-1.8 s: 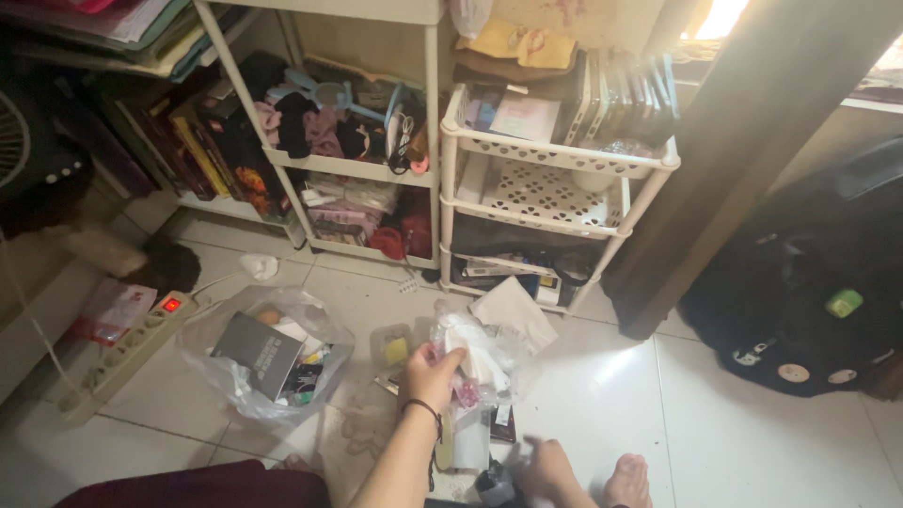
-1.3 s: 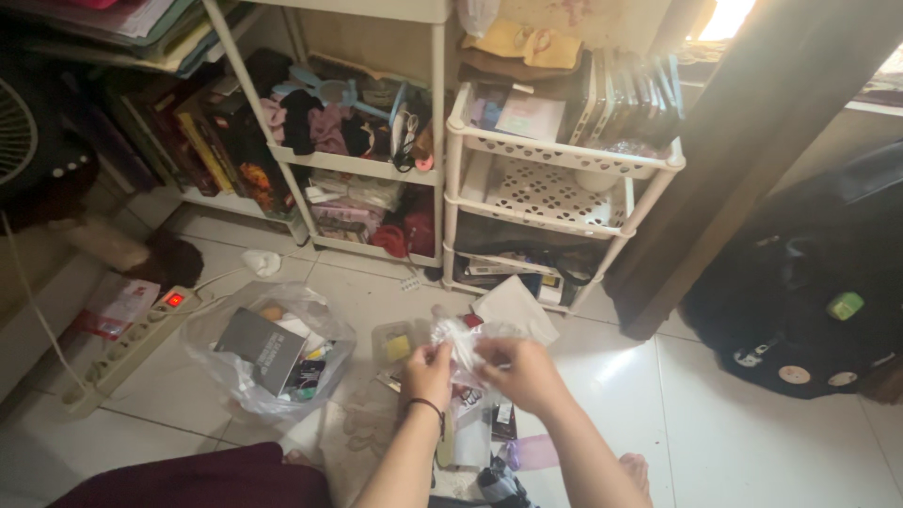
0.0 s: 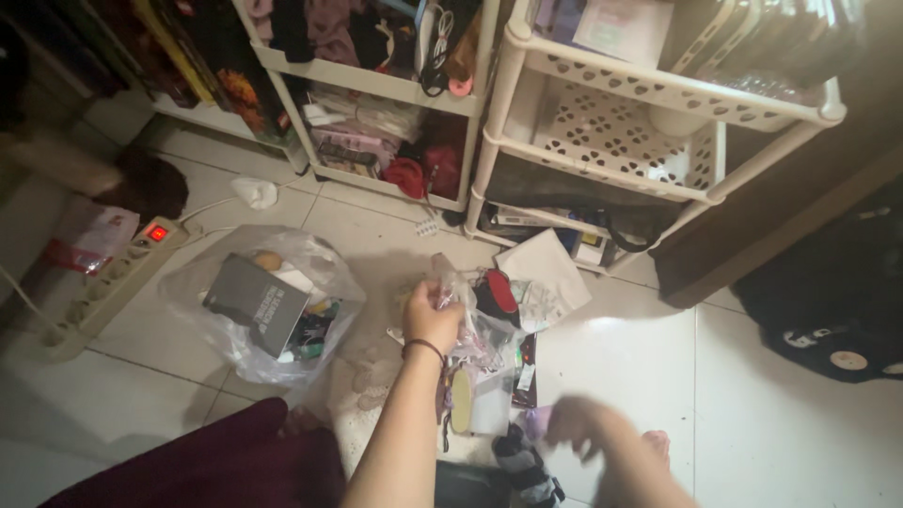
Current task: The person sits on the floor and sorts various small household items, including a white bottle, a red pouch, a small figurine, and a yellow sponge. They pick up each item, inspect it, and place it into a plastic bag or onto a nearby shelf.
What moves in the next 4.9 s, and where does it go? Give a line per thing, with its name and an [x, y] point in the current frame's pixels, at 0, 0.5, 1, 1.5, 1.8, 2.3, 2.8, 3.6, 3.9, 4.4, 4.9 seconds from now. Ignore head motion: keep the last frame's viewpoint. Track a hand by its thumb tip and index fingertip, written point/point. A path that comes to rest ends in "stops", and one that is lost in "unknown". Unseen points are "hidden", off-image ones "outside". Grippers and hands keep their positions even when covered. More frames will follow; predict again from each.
small clear plastic zip bag: [468, 322] [470, 322] [490, 305] [536, 290] [577, 300] [515, 294] [484, 280] [374, 262] [391, 264] [513, 291] [508, 266]
black and grey striped socks: [525, 466] [543, 376] [490, 331] [528, 301] [573, 301] [499, 302] [478, 279] [375, 243] [396, 256] [516, 283] [491, 248]
white rolled sock: [254, 190] [254, 190] [254, 190] [254, 190] [254, 190] [254, 190] [254, 190] [254, 190] [248, 191] [504, 250] [530, 315]
left hand: [459, 304]/[447, 289] [453, 298]/[437, 296] [482, 300]/[482, 299] [539, 310]/[512, 293] [571, 323]/[552, 323] [488, 290]/[490, 296] [470, 236]/[452, 259] [276, 219]/[269, 192] [258, 200]/[252, 198] [459, 256]/[460, 244] [531, 327]/[464, 212]
right hand: [563, 435]/[555, 426] [547, 387]/[542, 362] [503, 359]/[502, 331] [530, 325]/[547, 321] [586, 302]/[598, 301] [520, 326]/[576, 293] [494, 278]/[516, 268] [402, 225]/[399, 213] [427, 236]/[420, 222] [546, 274]/[533, 271] [570, 292]/[543, 278]

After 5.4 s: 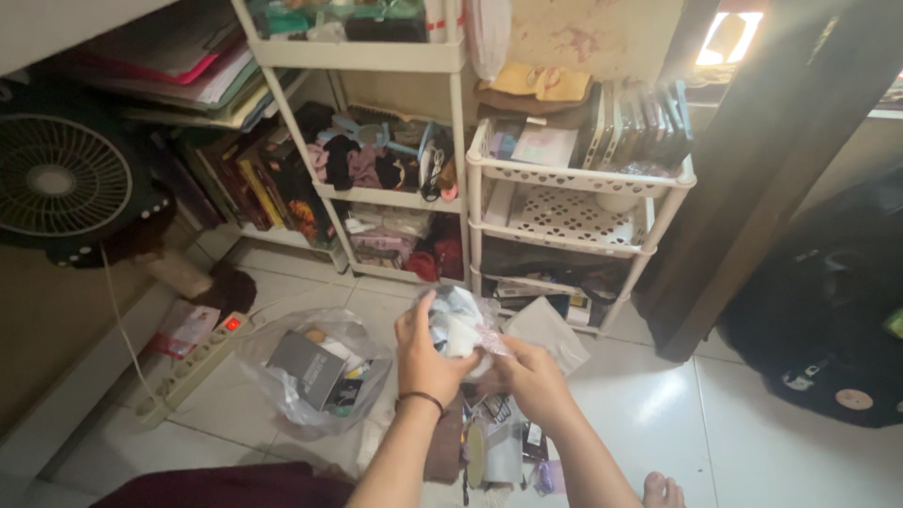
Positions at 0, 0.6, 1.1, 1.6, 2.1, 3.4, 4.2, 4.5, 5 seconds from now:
small clear plastic zip bag: [463, 327] [515, 346] [631, 380] [680, 401] [680, 401] [663, 396] [670, 401] stops
black and grey striped socks: [444, 313] [487, 338] [615, 363] [660, 390] [660, 390] [650, 386] [649, 395] stops
white rolled sock: [461, 336] [514, 342] [645, 377] [690, 394] [690, 394] [677, 383] [680, 393] stops
shiny dark red foil pouch: hidden [528, 428] [528, 428] [528, 428] [516, 432] [608, 400] stops
black glasses case: outside outside outside outside outside [496, 496] [483, 428] [471, 423] [474, 433]
left hand: [477, 353]/[429, 287] [517, 368]/[475, 338] [537, 416]/[525, 403] [516, 464]/[475, 420] [509, 470]/[473, 431] [494, 506]/outside [467, 406]/[489, 414] [484, 402]/[478, 391] [476, 401]/[490, 406]
right hand: [496, 350]/[478, 344] [554, 364]/[535, 361] [667, 400]/[664, 388] [609, 452]/[608, 436] [528, 455]/[532, 454] [639, 408]/[664, 399] [494, 432]/[509, 419] [495, 437]/[503, 418] [495, 425]/[507, 422]

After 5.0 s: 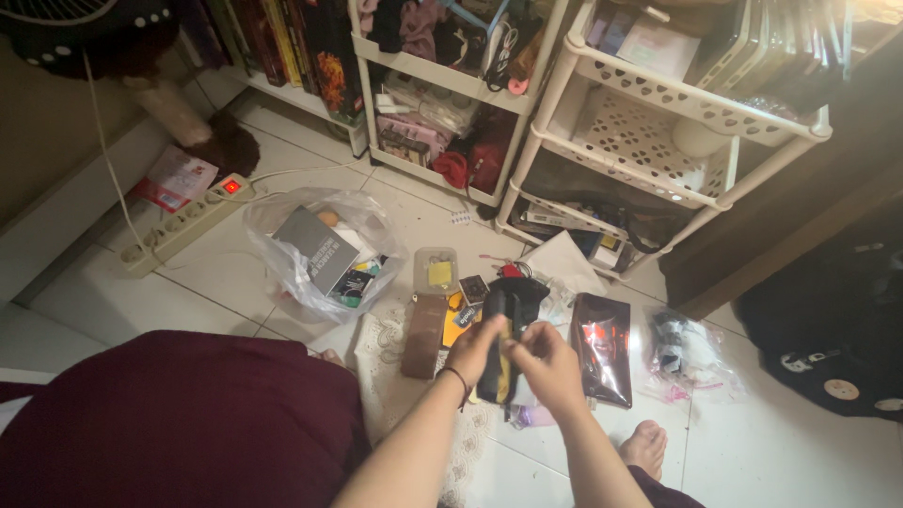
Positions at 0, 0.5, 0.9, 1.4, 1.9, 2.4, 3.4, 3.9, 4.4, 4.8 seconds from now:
black glasses case: [499, 346] [506, 349] [483, 325] [415, 279] [370, 260] [351, 248] [352, 255] [350, 251] [333, 250] [339, 248]
yellow cleaning cloth: [504, 370] [523, 355] hidden hidden hidden hidden hidden [354, 260] [345, 248] [380, 232]
left hand: [499, 316]/[508, 324] [475, 308]/[511, 316] [470, 304]/[501, 317] [392, 260]/[420, 266] [337, 254]/[352, 254] [337, 252]/[345, 252] [350, 266]/[350, 263] [330, 259]/[333, 259] [328, 252]/[313, 257] [343, 260]/[324, 243]
right hand: [513, 343]/[525, 342] [539, 331]/[542, 327] [487, 353]/[487, 318] [435, 302]/[442, 277] [385, 275]/[402, 265] [354, 277]/[368, 254] [351, 252]/[373, 259] [357, 241]/[369, 226] [344, 269]/[353, 254] [390, 237]/[394, 236]

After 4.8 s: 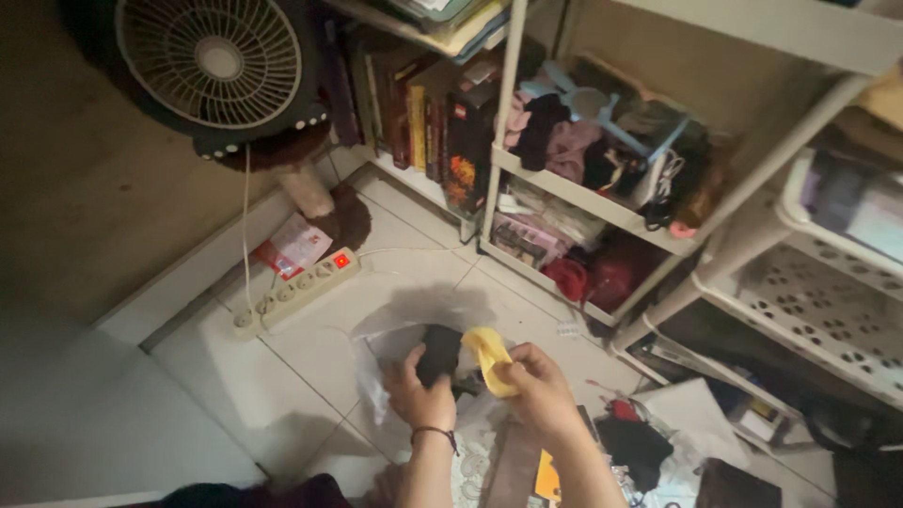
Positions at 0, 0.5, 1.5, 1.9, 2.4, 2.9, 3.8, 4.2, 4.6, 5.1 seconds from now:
black glasses case: [439, 358] [466, 395] stops
yellow cleaning cloth: [491, 360] [542, 379] [682, 479] [662, 404] [643, 420] [688, 486] [703, 452] [705, 443] [685, 429] [678, 408]
left hand: [442, 373]/[424, 349] [546, 365]/[541, 347] [706, 446]/[691, 425] [651, 361]/[651, 342] [639, 363]/[632, 356] [706, 429]/[703, 399] [698, 471]/[697, 414] [669, 421]/[675, 390] [670, 427]/[658, 406] [646, 387]/[637, 380]
right hand: [502, 370]/[506, 367] [575, 408]/[580, 364] [717, 470]/[716, 453] [723, 499]/[708, 464] [691, 479]/[665, 444] [727, 472]/[705, 468] [763, 438]/[734, 439] [758, 447]/[739, 432] [727, 454]/[761, 410] [697, 434]/[754, 399]

